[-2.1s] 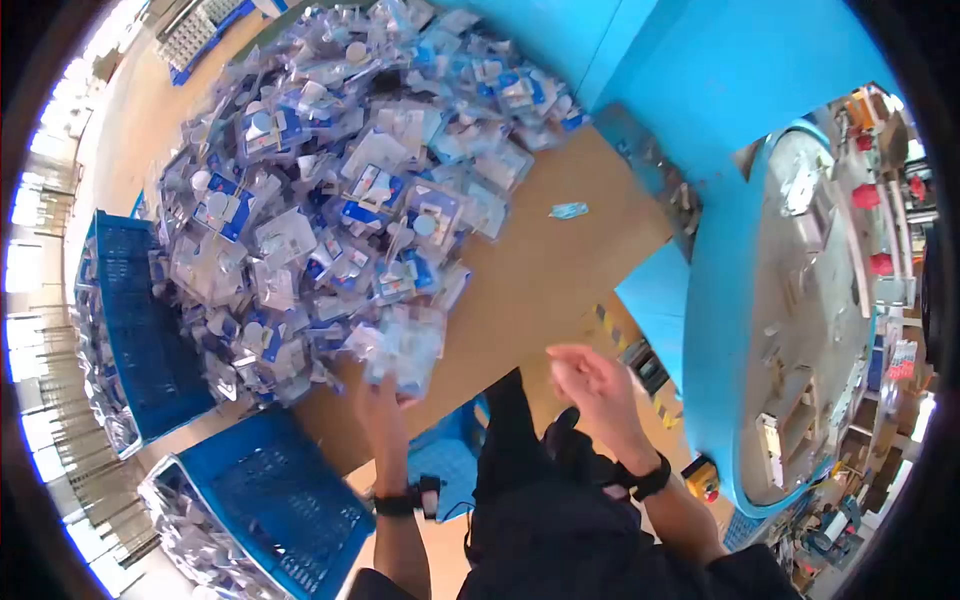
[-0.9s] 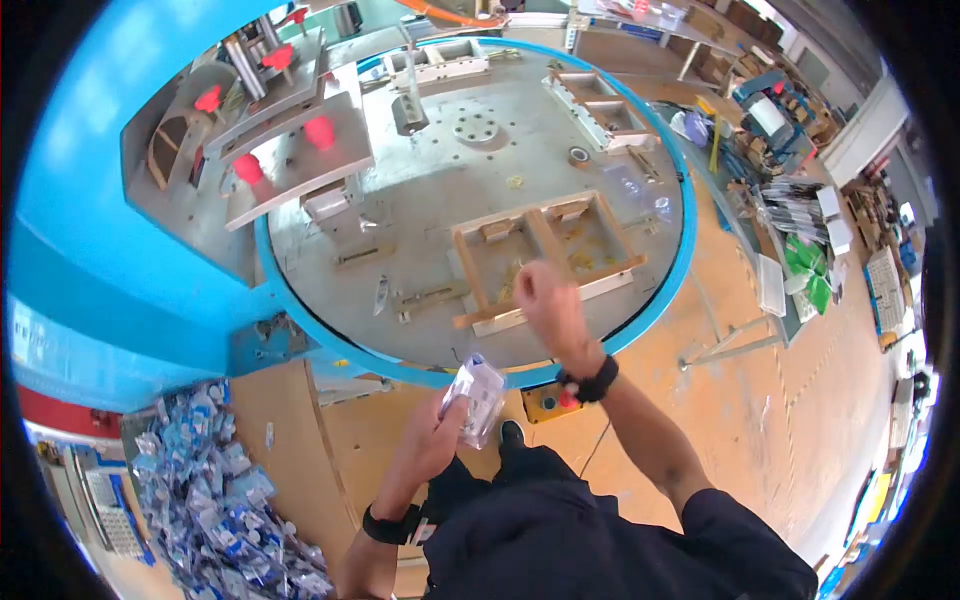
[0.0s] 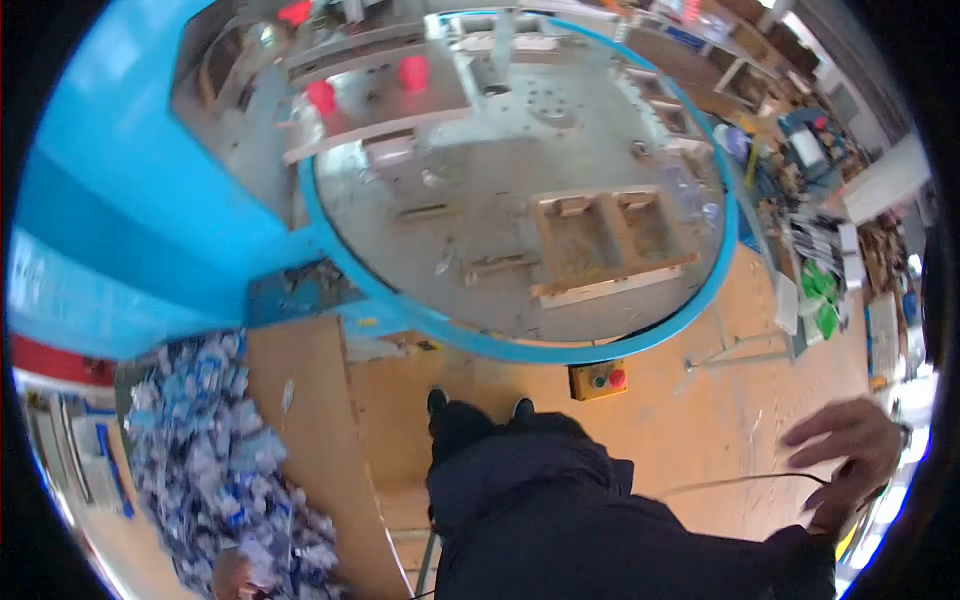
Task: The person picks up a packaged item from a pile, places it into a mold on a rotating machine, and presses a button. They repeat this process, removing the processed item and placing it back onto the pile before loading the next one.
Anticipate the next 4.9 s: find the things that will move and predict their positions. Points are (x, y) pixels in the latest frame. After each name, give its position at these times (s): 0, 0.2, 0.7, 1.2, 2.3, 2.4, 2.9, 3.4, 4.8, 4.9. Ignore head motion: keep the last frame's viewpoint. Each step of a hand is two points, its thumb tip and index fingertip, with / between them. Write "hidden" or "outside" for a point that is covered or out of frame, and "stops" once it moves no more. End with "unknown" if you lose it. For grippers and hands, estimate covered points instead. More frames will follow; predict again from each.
clear blister pack with blue and white card: (258, 565) outside (329, 324) (352, 226) (387, 94) (389, 94) (391, 98) hidden hidden hidden
clear blister pack with blue and white card: hidden hidden hidden hidden hidden hidden hidden hidden (330, 425) (368, 410)
left hand: (199, 497)/(183, 480) (161, 596)/(138, 582) (302, 334)/(307, 312) (335, 217)/(352, 217) (361, 284)/(369, 263) (365, 284)/(373, 263) (357, 293)/(363, 270) (348, 349)/(353, 333) (319, 419)/(328, 405) (351, 410)/(362, 399)
right hand: (804, 498)/(803, 446) (867, 319)/(852, 286) (420, 300)/(405, 247) (364, 203)/(371, 205) (403, 81)/(405, 80) (402, 78)/(405, 77) (409, 80)/(412, 78) (418, 133)/(426, 129) (317, 394)/(315, 377) (373, 380)/(369, 363)

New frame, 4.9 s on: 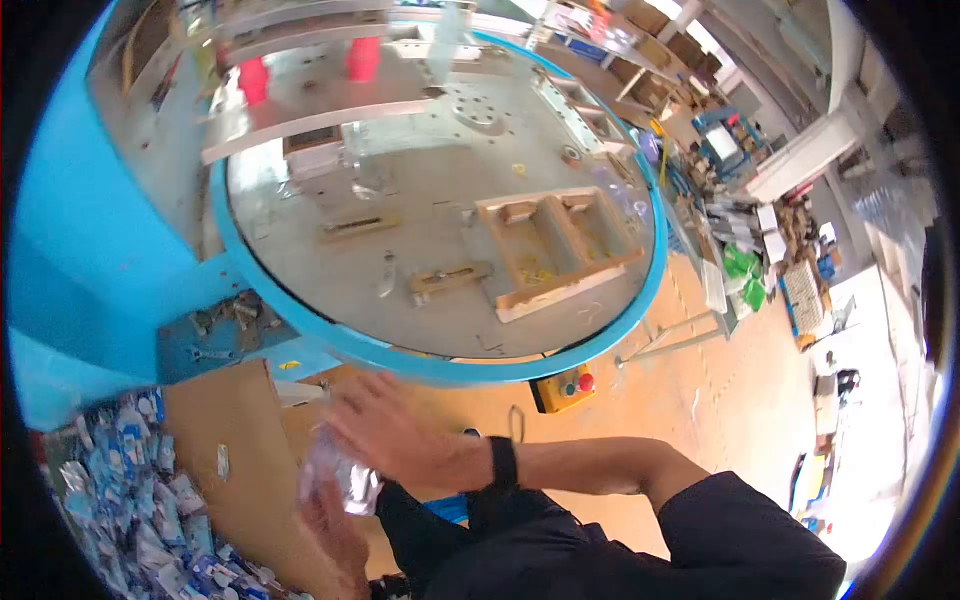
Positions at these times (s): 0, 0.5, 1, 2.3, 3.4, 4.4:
clear blister pack with blue and white card: (339, 474) (465, 364) (288, 200) (313, 125) (310, 128) (290, 133)
left hand: (319, 479)/(326, 461) (417, 369)/(427, 365) (248, 260)/(273, 251) (268, 327)/(277, 319) (275, 294)/(279, 291) (287, 336)/(284, 314)
right hand: (343, 437)/(335, 416) (528, 254)/(527, 250) (313, 181)/(316, 183) (332, 121)/(342, 119) (337, 114)/(343, 117) (285, 139)/(291, 116)

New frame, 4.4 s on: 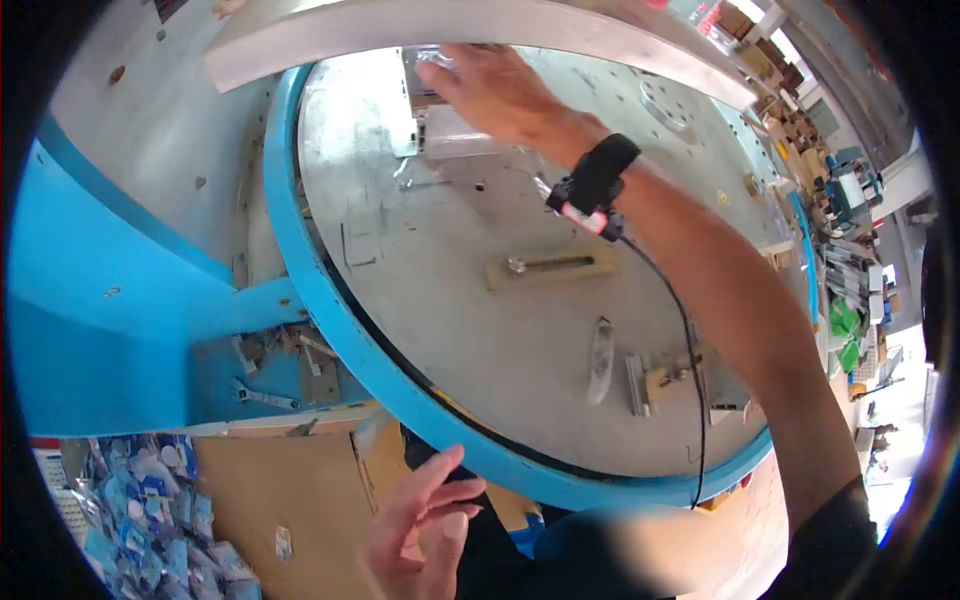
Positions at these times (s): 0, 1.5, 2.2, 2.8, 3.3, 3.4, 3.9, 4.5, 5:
clear blister pack with blue and white card: (437, 67) (472, 77) (490, 90) (494, 80) (478, 78) (481, 77) (493, 76) stops
left hand: (454, 516)/(440, 463) (347, 394)/(305, 319) (452, 142)/(434, 83) (461, 148)/(440, 85) (455, 150)/(441, 88) (454, 151)/(440, 88) (440, 188)/(424, 113) outside/(617, 576) (614, 594)/(610, 581)
right hand: (422, 79)/(431, 42) (540, 88)/(528, 71) (527, 105)/(522, 106) (522, 99)/(519, 88) (479, 111)/(500, 75) (485, 121)/(507, 75) (553, 182)/(548, 137) outside/(719, 599) (683, 587)/(679, 576)

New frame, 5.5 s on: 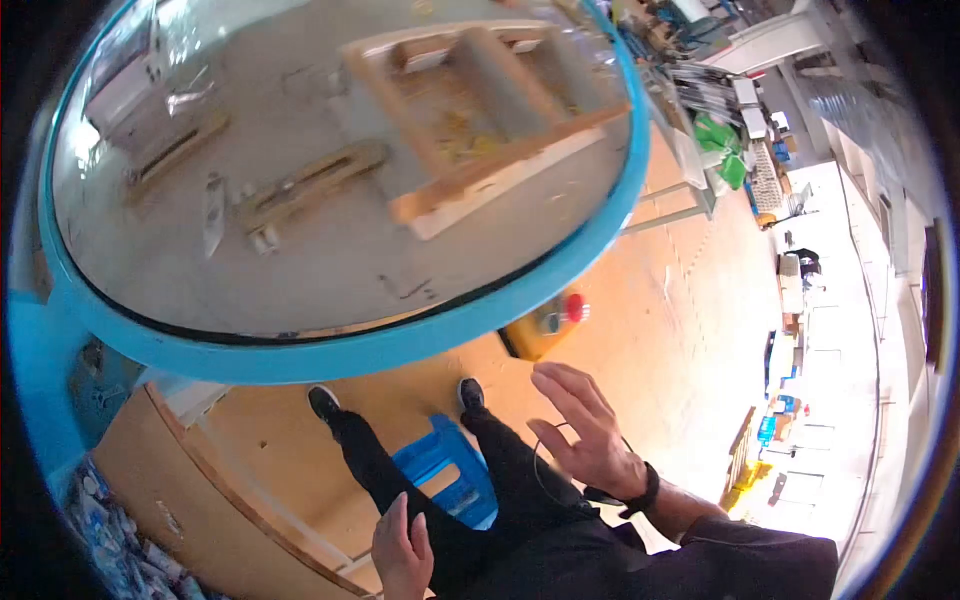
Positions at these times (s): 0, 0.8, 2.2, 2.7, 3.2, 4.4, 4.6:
left hand: (423, 518)/(406, 498) (464, 522)/(447, 514) (520, 511)/(493, 499) (471, 499)/(454, 490) (450, 520)/(431, 509) (534, 534)/(509, 518) (511, 524)/(484, 506)
right hand: (534, 424)/(539, 377) (540, 380)/(550, 344) (643, 386)/(648, 363) (492, 463)/(482, 452) (472, 500)/(462, 488) (544, 465)/(531, 454) (524, 474)/(512, 462)

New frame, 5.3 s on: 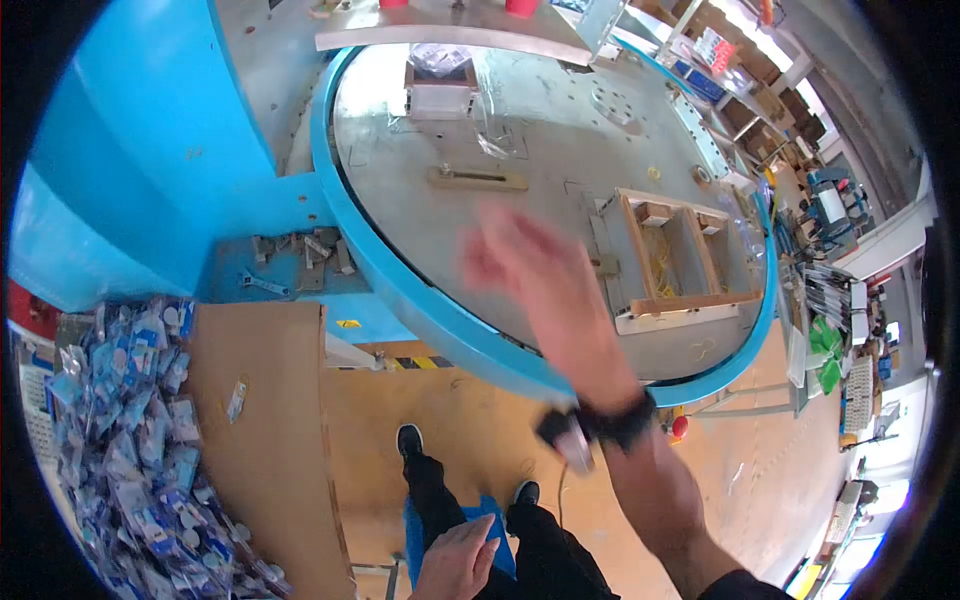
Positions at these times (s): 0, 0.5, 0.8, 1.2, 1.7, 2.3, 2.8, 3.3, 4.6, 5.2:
clear blister pack with blue and white card: (439, 58) (439, 58) (446, 46) (468, 55) (473, 117) (436, 364) (406, 376) (362, 407) (772, 514) (824, 451)
left hand: (496, 545)/(490, 518) (425, 511)/(426, 492) (444, 499)/(445, 480) (458, 496)/(460, 472) (431, 494)/(437, 465) (349, 420)/(375, 379) (336, 398)/(360, 379) (319, 423)/(330, 418) (779, 511)/(775, 496) (839, 452)/(826, 433)
right hand: (499, 227)/(475, 239) (479, 58)/(494, 52) (470, 46)/(477, 45) (491, 53)/(497, 57) (499, 133)/(495, 138) (530, 282)/(483, 293) (481, 236)/(443, 275) (435, 101)/(445, 80) (813, 488)/(806, 478) (845, 449)/(835, 449)

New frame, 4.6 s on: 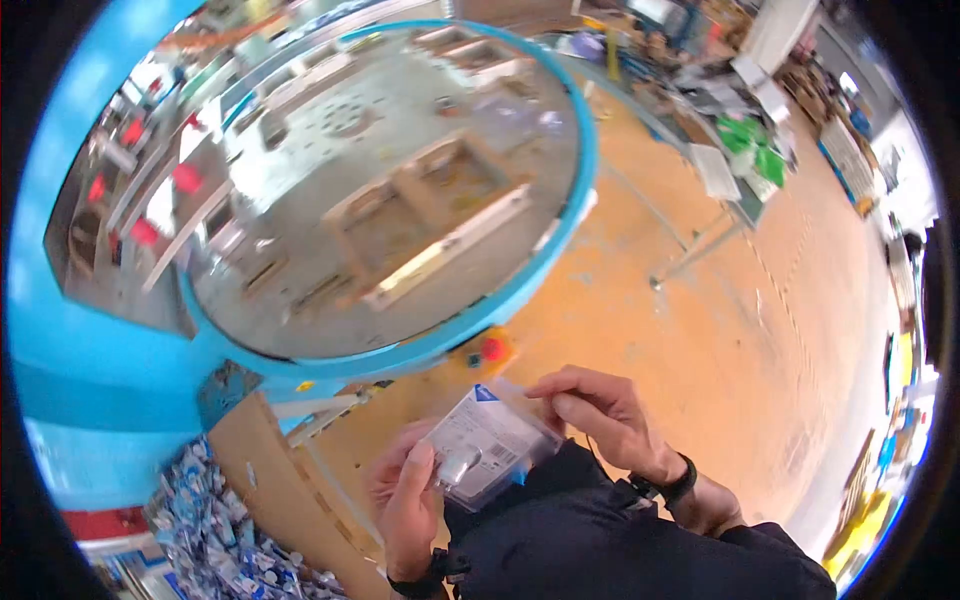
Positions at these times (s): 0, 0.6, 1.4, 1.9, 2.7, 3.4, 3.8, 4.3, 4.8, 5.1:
clear blister pack with blue and white card: (487, 444) (708, 291) (702, 129) hidden hidden hidden hidden hidden hidden hidden
left hand: (414, 450)/(434, 430) (695, 303)/(668, 282) (667, 168)/(646, 170) (705, 162)/(678, 151) (626, 493)/(615, 487) (634, 497)/(626, 491) stops
right hand: (557, 403)/(532, 392) (738, 281)/(721, 288) (713, 136)/(708, 140) (687, 154)/(681, 159) (518, 382)/(488, 355) (510, 372)/(486, 348) (511, 373)/(487, 347) (510, 372)/(487, 347) (511, 372)/(488, 347) (518, 378)/(495, 350)

